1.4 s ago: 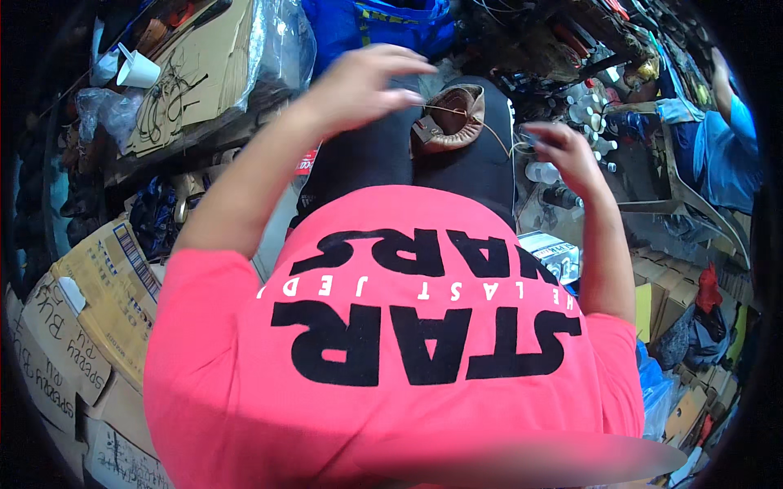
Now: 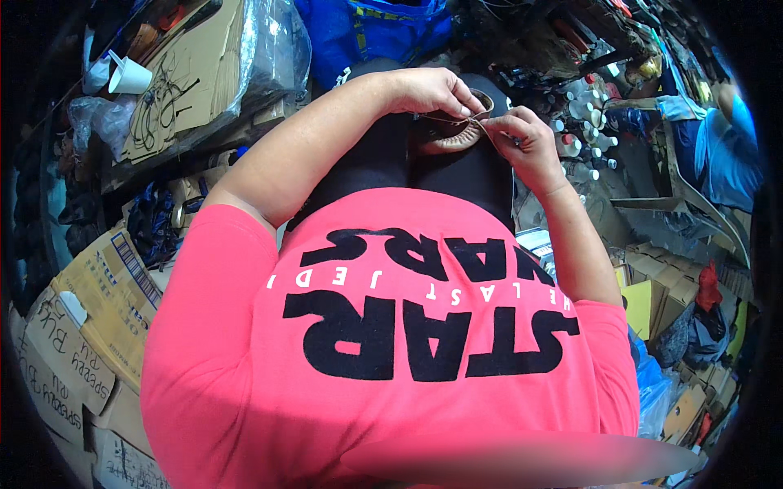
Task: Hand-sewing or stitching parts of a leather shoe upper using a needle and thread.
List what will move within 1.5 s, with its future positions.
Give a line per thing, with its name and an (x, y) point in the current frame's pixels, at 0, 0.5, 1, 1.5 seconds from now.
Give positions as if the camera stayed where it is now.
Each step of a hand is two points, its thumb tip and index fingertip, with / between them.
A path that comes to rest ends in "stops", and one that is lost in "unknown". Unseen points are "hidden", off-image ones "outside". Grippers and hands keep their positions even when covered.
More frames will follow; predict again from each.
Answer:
tan stitching thread: (475, 119) (470, 117) (459, 112) (467, 108)
left hand: (466, 119)/(480, 116) (461, 118)/(473, 116) (393, 67)/(394, 62) (392, 35)/(385, 68)
right hand: (494, 135)/(488, 125) (486, 125)/(478, 120) (499, 117)/(507, 117) (577, 110)/(572, 135)

